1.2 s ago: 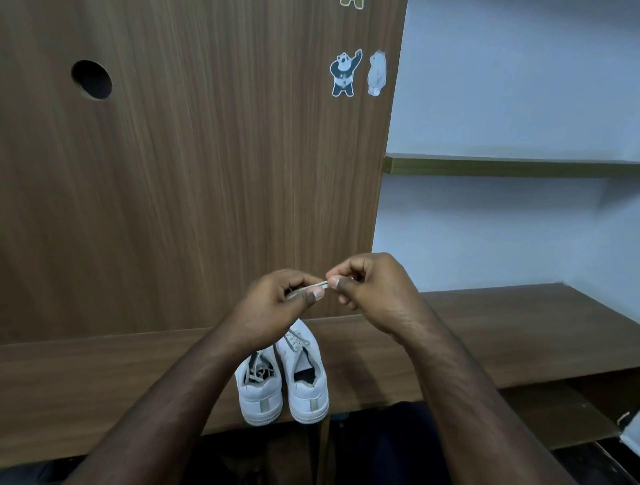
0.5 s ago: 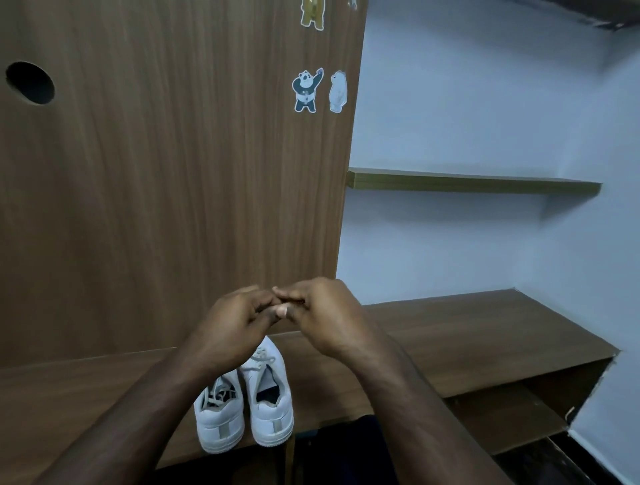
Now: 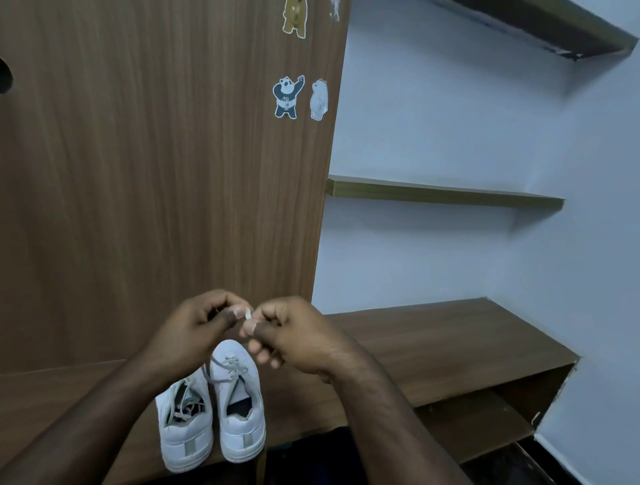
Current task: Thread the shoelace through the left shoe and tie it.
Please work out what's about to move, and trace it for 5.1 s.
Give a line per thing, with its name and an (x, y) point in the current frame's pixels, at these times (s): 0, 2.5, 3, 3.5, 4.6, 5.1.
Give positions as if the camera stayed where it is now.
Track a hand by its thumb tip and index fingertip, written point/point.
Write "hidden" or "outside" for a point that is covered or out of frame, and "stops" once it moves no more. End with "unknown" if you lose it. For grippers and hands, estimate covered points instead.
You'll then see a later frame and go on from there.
white shoelace: (246, 318) (239, 368) (236, 370) (240, 361) (242, 382) (243, 394)
left hand: (244, 306)/(250, 317) (236, 364)/(242, 364) (227, 361)/(236, 372) (237, 356)/(250, 350) (235, 377)/(248, 368) (240, 398)/(246, 395)

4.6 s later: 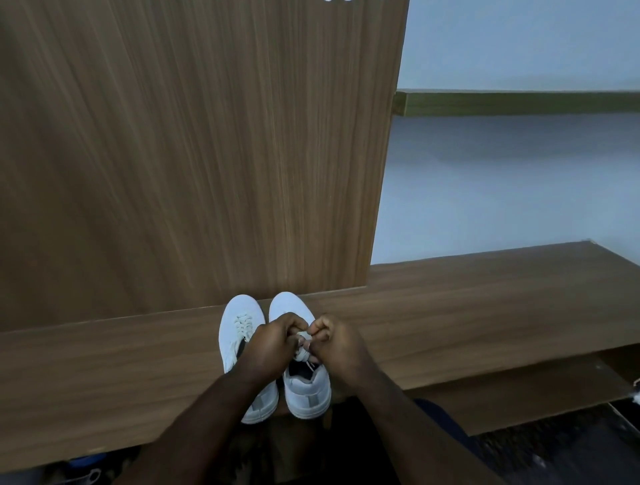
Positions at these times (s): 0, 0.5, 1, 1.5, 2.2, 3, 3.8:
white sneaker, left foot: (243, 350) (243, 350) (243, 350) (249, 360) (250, 364) (134, 382) outside
white sneaker, right foot: (301, 357) (301, 357) (301, 357) (295, 355) (298, 346) (202, 338) outside
white shoelace: (303, 343) (305, 355) (297, 350) (297, 350) (298, 343) (204, 334) outside
left hand: (295, 338)/(308, 329) (302, 359)/(308, 356) (268, 345)/(275, 329) (256, 375)/(259, 390) (264, 381)/(263, 383) (146, 386)/(168, 398) outside
right hand: (307, 341)/(311, 335) (315, 357)/(308, 360) (305, 365)/(320, 365) (297, 370)/(306, 363) (275, 404)/(265, 378) (180, 398)/(179, 376) outside

